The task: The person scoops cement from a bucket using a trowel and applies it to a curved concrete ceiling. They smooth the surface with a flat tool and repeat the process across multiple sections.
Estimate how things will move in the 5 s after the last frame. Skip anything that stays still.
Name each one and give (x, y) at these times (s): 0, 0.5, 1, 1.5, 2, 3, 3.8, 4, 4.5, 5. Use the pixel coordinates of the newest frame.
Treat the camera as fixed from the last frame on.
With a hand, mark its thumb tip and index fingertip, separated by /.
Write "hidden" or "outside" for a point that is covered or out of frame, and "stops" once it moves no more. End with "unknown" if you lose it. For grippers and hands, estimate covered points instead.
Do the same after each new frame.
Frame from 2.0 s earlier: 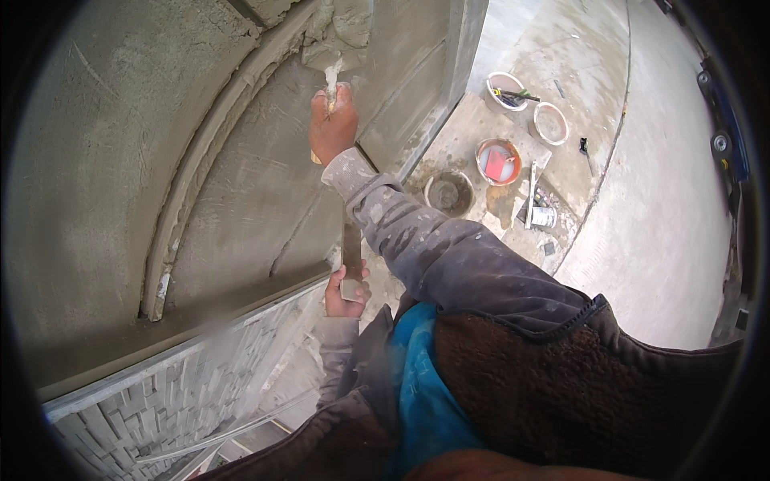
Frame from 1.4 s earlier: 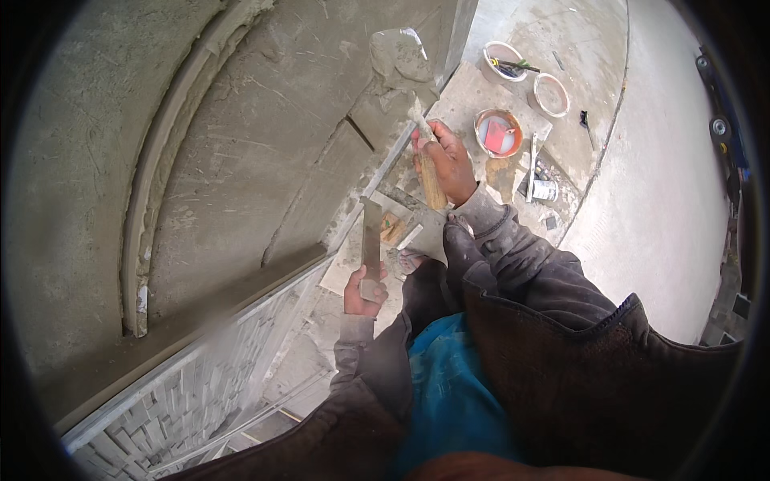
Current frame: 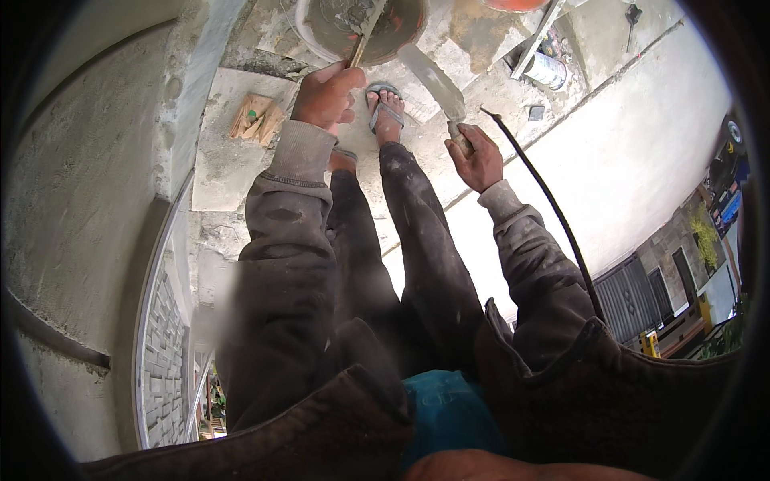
metal trowel with wooden handle: (443, 96) (419, 111) (381, 79) (402, 22) (411, 90) (574, 283) hidden (696, 171) hidden hidden
flat wooden smoothing strip: (367, 34) (342, 28) (317, 78) (308, 80) (309, 116) (120, 477) hidden hidden (168, 404) (158, 399)
left hand: (364, 82)/(361, 78) (334, 85)/(335, 70) (341, 102)/(295, 73) (328, 130)/(281, 106) (333, 171)/(271, 132) (334, 468)/(153, 431) unknown
right hand: (446, 141)/(451, 126) (446, 134)/(435, 148) (415, 118)/(419, 103) (416, 67)/(426, 63) (440, 161)/(452, 137) (519, 339)/(554, 301) outside (573, 293)/(611, 220) unknown

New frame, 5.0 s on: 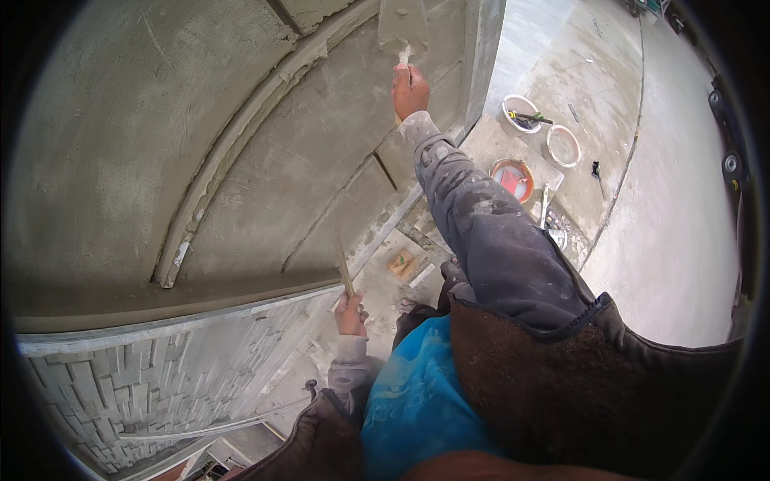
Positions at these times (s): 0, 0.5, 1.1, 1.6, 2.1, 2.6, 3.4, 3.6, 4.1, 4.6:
metal trowel with wooden handle: (404, 42) (370, 68) (442, 15) (417, 36) (361, 78) (363, 72) (349, 101) (352, 100) (320, 122) (334, 107)
flat wooden smoothing strip: (344, 269) (336, 248) (334, 248) (343, 231) (339, 237) (348, 241) (337, 265) (334, 273) (332, 283) (329, 286)
left hand: (359, 293)/(354, 287) (351, 272)/(345, 267) (347, 272)/(342, 267) (353, 260)/(349, 256) (351, 266)/(346, 261) (357, 266)/(354, 261) (348, 295)/(346, 287) (345, 302)/(344, 295) (341, 310)/(339, 303) (340, 314)/(338, 306)
right hand: (401, 68)/(396, 72) (374, 96)/(376, 99) (438, 35)/(434, 41) (417, 57)/(418, 61) (370, 103)/(375, 103) (392, 88)/(392, 93) (329, 133)/(339, 134) (330, 134)/(337, 136) (314, 157)/(312, 161) (324, 142)/(320, 148)

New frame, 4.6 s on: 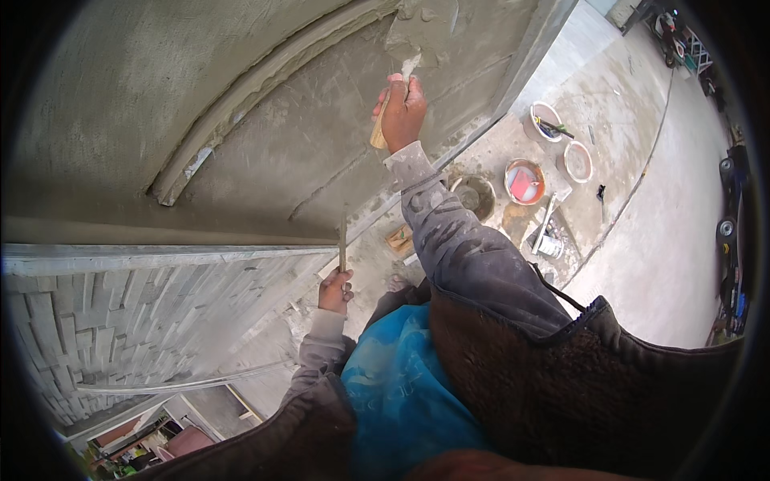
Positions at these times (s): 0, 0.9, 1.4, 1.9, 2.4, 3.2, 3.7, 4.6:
metal trowel with wooden handle: (415, 51) (361, 99) (301, 153) (303, 134) (308, 119) (291, 145) (332, 108) (380, 76)
flat wooden smoothing strip: (343, 240) (338, 250) (339, 253) (361, 237) (365, 224) (364, 227) (366, 222) (383, 212)
left hand: (350, 272)/(348, 264) (348, 277)/(347, 270) (354, 275)/(353, 268) (384, 250)/(381, 245) (392, 244)/(384, 238) (386, 252)/(380, 245) (387, 247)/(379, 240) (402, 238)/(393, 233)
right hand: (396, 81)/(386, 87) (359, 137)/(353, 143) (333, 144)/(339, 159) (331, 122)/(341, 133) (340, 126)/(340, 125) (334, 144)/(333, 139) (368, 117)/(366, 111) (412, 90)/(410, 86)

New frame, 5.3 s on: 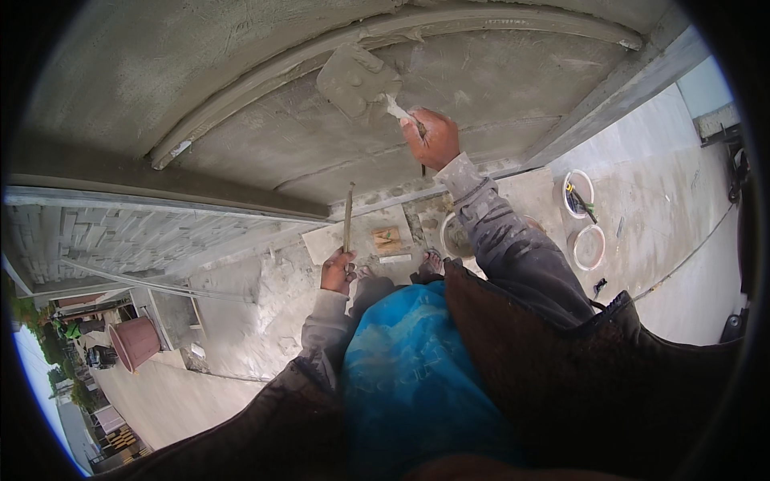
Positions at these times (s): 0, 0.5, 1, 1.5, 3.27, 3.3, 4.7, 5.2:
metal trowel with wooden handle: (378, 96) (412, 88) (322, 114) (404, 167) (546, 269) (549, 262) (364, 276) (254, 294)
flat wooden smoothing strip: (348, 221) (349, 217) (349, 219) (359, 235) (484, 229) (489, 229) (215, 228) (179, 275)
left hand: (352, 253)/(351, 246) (353, 251)/(352, 242) (356, 250)/(355, 241) (369, 262)/(359, 249) (445, 250)/(450, 222) (449, 252)/(453, 224) (332, 281)/(291, 257) (281, 305)/(253, 292)
right hand: (406, 122)/(410, 120) (415, 128)/(421, 124) (352, 139)/(360, 133) (432, 195)/(428, 195) (526, 314)/(524, 296) (540, 309)/(529, 292) (396, 312)/(402, 298) (289, 325)/(288, 309)

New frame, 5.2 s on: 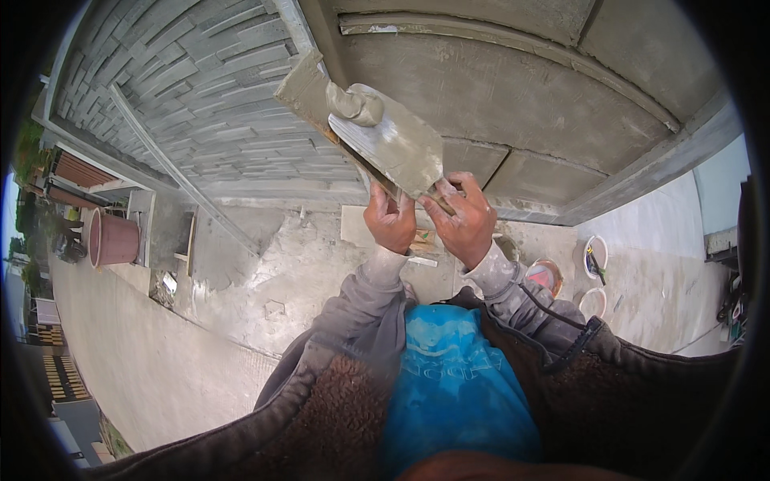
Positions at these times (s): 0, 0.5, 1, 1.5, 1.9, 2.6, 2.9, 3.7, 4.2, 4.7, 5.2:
metal trowel with wooden handle: (409, 156) (374, 131) (387, 137) (430, 84) (421, 16) (427, 23) (433, 18) outside (473, 42) (432, 33) (423, 30)
flat wooden smoothing strip: (319, 111) (335, 153) (291, 126) (329, 159) (308, 179) (305, 185) (302, 188) (306, 201) (312, 203) (315, 199) (310, 202)
left hand: (410, 189)/(389, 165) (372, 197)/(358, 183) (364, 172)/(351, 157) (373, 196)/(361, 185) (341, 210)/(330, 197) (334, 216)/(323, 203) (332, 218)/(322, 207) (336, 226)/(324, 215) (340, 232)/(330, 219) stops
right hand: (424, 201)/(436, 183) (390, 182)/(401, 160) (419, 162)/(424, 144) (458, 110)/(463, 92) (453, 40)/(458, 33) (441, 49)/(451, 36) (444, 43)/(454, 32) (451, 25)/(461, 15) (489, 53)/(493, 40) (455, 35)/(456, 27) (446, 35)/(449, 26)

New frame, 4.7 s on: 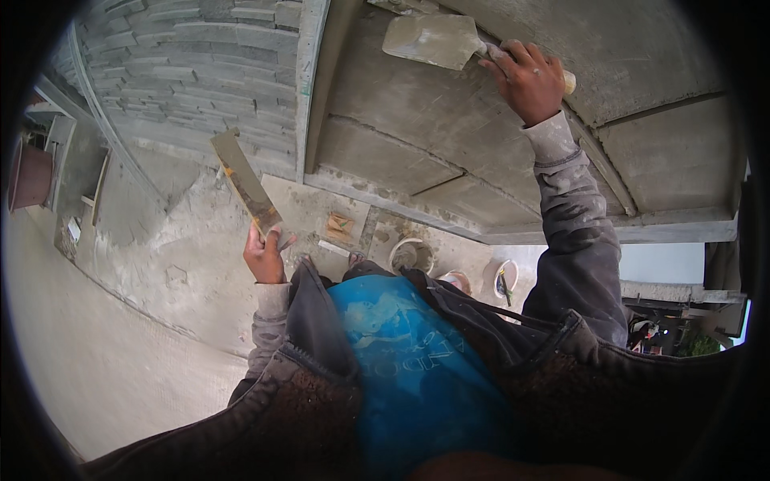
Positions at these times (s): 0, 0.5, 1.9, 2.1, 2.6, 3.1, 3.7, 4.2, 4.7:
metal trowel with wooden handle: (457, 43) (450, 35) (497, 36) (542, 69) (453, 262) (428, 295) (407, 267) (451, 270) hidden
flat wooden smoothing strip: (248, 186) (241, 190) (233, 178) (226, 171) (307, 170) (407, 196) (416, 247) (426, 242) (521, 232)
left hand: (275, 230)/(265, 210) (269, 234)/(260, 215) (257, 224)/(247, 205) (256, 221)/(246, 203) (303, 220)/(302, 207) (378, 231)/(379, 218) (407, 244)/(398, 237) (430, 239)/(429, 229) (536, 234)/(551, 224)
right hand: (487, 62)/(495, 55) (478, 57)/(488, 50) (505, 68)/(521, 68) (525, 107)/(541, 108) (447, 276)/(451, 280) (423, 291)/(422, 292) (406, 267)/(399, 271) (430, 263)/(434, 251) (521, 254)/(525, 252)

